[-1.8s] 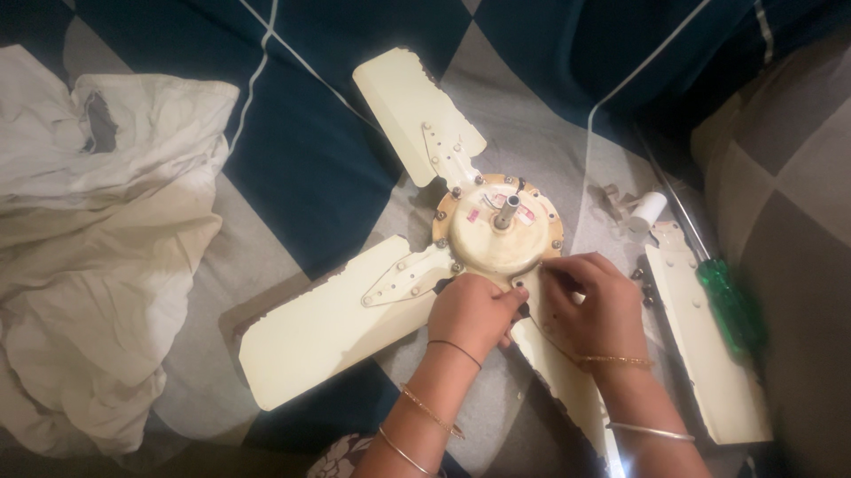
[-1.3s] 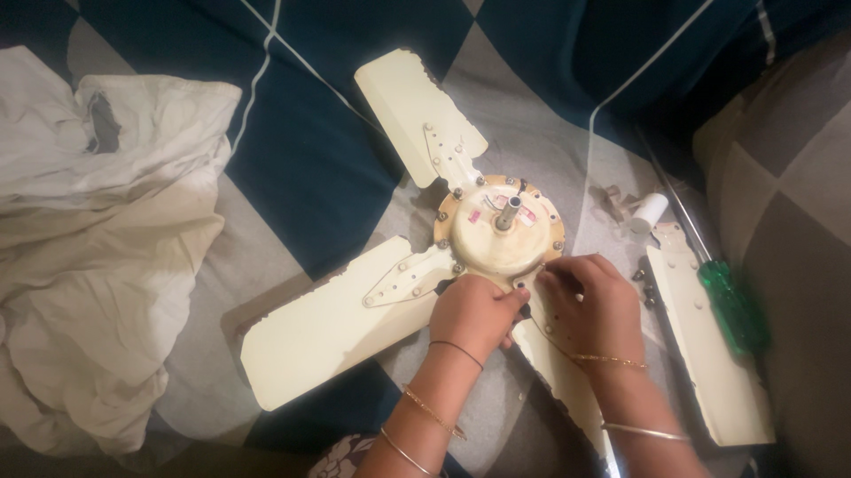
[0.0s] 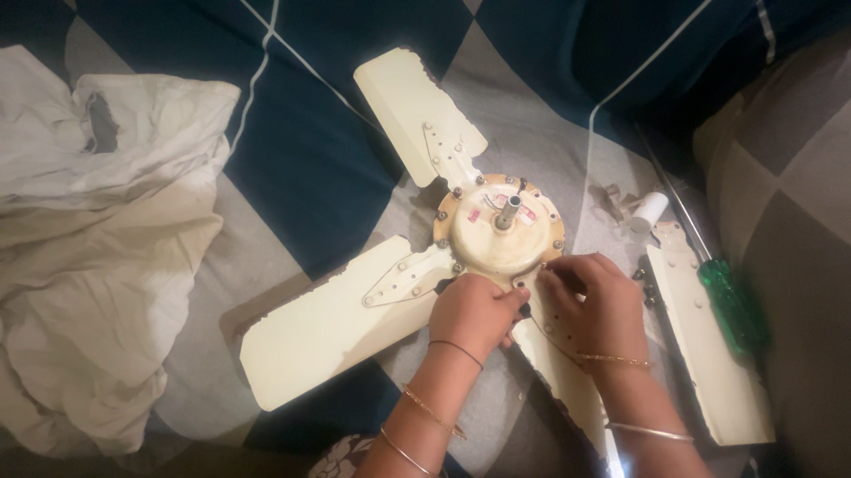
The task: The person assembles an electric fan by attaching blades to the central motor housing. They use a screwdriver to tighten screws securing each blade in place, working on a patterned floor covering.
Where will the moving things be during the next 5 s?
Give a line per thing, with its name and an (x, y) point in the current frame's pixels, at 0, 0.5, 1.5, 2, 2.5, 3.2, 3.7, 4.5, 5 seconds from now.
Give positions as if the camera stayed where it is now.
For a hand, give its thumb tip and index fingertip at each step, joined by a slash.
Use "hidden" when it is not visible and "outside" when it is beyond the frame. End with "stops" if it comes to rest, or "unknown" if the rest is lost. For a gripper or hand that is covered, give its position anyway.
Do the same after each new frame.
green-handled screwdriver: (706, 255) (706, 255) (704, 247) outside outside outside outside (835, 123) (838, 122)
right hand: (546, 277)/(555, 266) (547, 276)/(554, 266) (715, 267)/(715, 270) outside outside outside/(825, 168) outside/(822, 158) outside outside/(829, 167)

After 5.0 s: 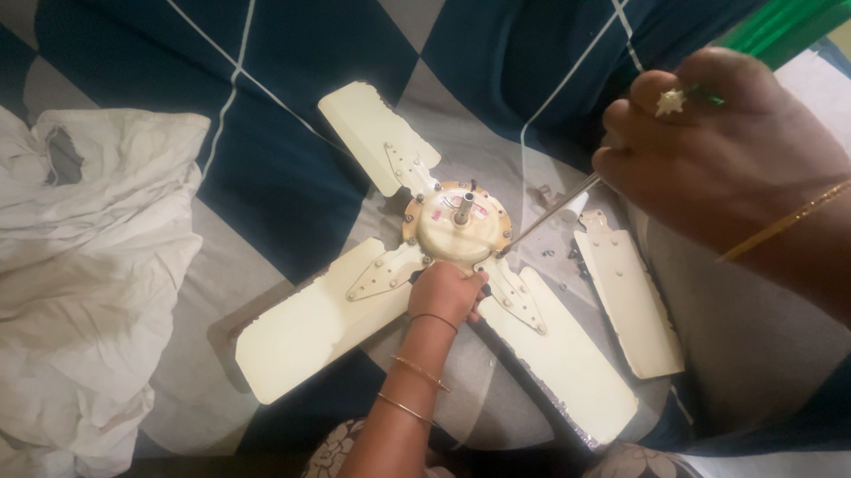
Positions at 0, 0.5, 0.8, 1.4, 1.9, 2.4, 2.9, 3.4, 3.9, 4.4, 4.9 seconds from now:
green-handled screwdriver: (668, 127) (668, 125) (654, 113) (695, 150) (634, 124) (689, 138) (679, 133) (681, 133) (629, 143) (647, 169) (618, 157)
right hand: (733, 179)/(668, 157) (723, 167)/(674, 146) (686, 169)/(657, 152) (692, 195)/(630, 167) (629, 195)/(634, 166) (689, 168)/(657, 151) (741, 104)/(723, 93) (708, 149)/(705, 141) (585, 175)/(603, 177) (608, 242)/(627, 207) (611, 234)/(600, 204)

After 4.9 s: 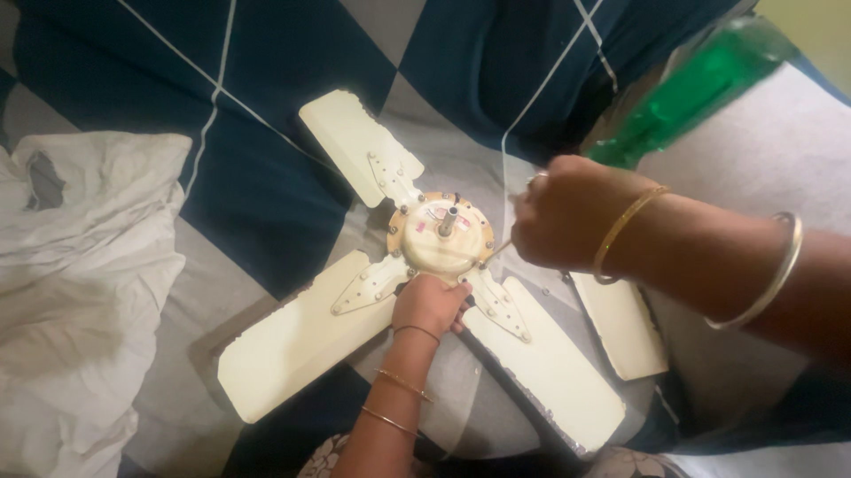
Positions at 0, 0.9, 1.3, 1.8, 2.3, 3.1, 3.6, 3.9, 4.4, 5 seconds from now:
green-handled screwdriver: (585, 173) (634, 196) (642, 177) (610, 179) (604, 178) (597, 187) (590, 218) (607, 206) (568, 188) (569, 194)
right hand: (582, 247)/(570, 218) (574, 264)/(586, 245) (589, 231)/(571, 216) (572, 232)/(538, 213) (570, 229)/(547, 213) (571, 240)/(554, 219) (540, 251)/(550, 243) (562, 273)/(553, 246) (559, 260)/(546, 233) (560, 260)/(550, 239)

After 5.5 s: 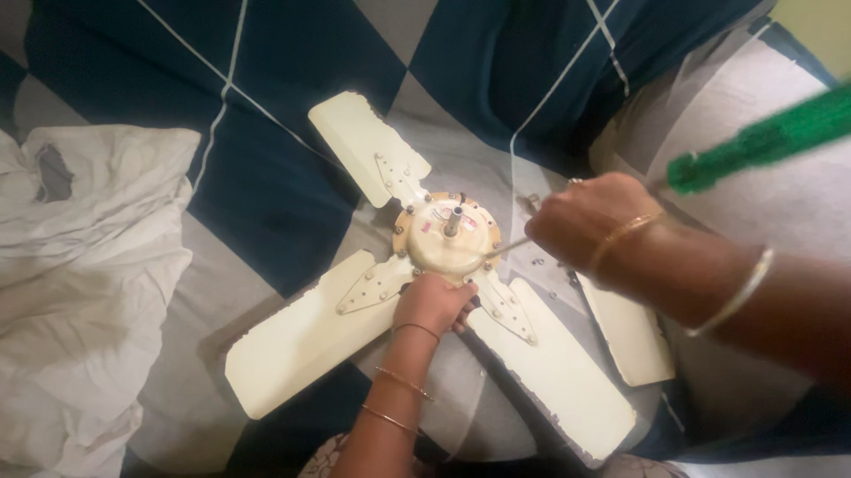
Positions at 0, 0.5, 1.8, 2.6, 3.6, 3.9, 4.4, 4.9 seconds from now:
green-handled screwdriver: (645, 187) (632, 186) (612, 205) (635, 179) (619, 179) (619, 177) (613, 179) (611, 191)
right hand: (577, 262)/(582, 243) (570, 255)/(569, 235) (557, 277)/(561, 259) (576, 247)/(573, 233) (567, 257)/(567, 236) (567, 260)/(567, 238) (567, 252)/(562, 233) (559, 267)/(561, 247)

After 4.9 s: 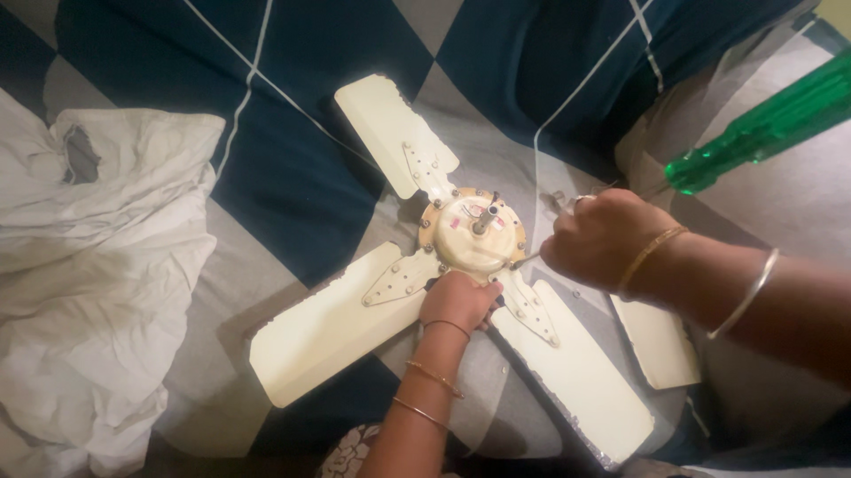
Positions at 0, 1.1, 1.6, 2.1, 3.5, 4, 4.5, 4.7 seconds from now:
green-handled screwdriver: (652, 191) (668, 184) (657, 178) (652, 181) (597, 229) (583, 289) stops
left hand: (499, 284)/(492, 311) (506, 301)/(487, 316) (507, 312)/(495, 316) (507, 313)/(493, 319) (506, 307)/(490, 310) (500, 309)/(484, 312) (484, 249)/(482, 252) (493, 252)/(494, 238)
right hand: (593, 267)/(596, 246) (609, 251)/(605, 234) (598, 261)/(589, 238) (590, 263)/(581, 242) (580, 226)/(542, 199) (538, 231)/(517, 218) (614, 267)/(608, 254) (602, 265)/(594, 254)

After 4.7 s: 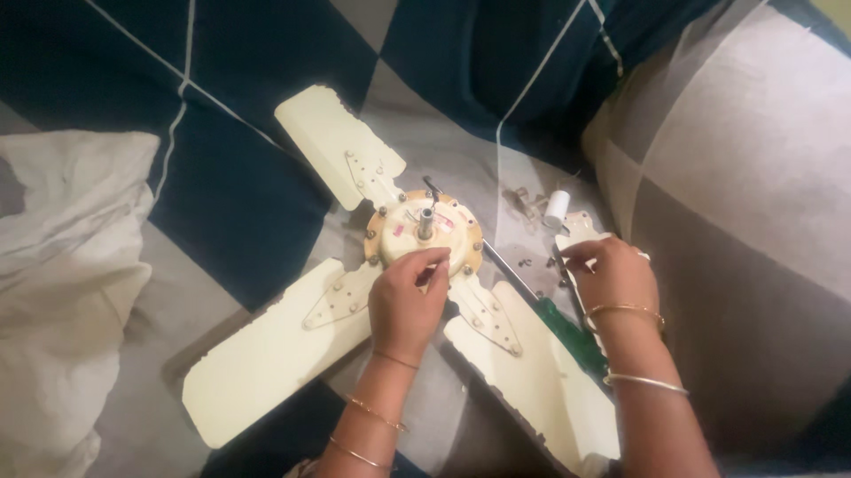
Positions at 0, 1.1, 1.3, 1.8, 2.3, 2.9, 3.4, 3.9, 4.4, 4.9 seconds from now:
small metal screw: (564, 262) (464, 275) (460, 273) (448, 263) (454, 269) (460, 262) (461, 266) (588, 231) (587, 231) (582, 229)
left hand: (444, 266)/(445, 250) (459, 272)/(455, 261) (455, 275)/(453, 266) (444, 271)/(440, 259) (444, 268)/(443, 255) (457, 270)/(457, 252) (459, 273)/(459, 255) (477, 273)/(475, 260) (538, 278)/(539, 261) (530, 254)/(528, 261)
right hand: (572, 267)/(565, 256) (470, 289)/(471, 275) (462, 284)/(463, 270) (454, 279)/(453, 259) (459, 281)/(459, 262) (474, 264)/(465, 260) (469, 268)/(460, 269) (602, 233)/(597, 230) (600, 236)/(590, 230) (594, 236)/(585, 229)

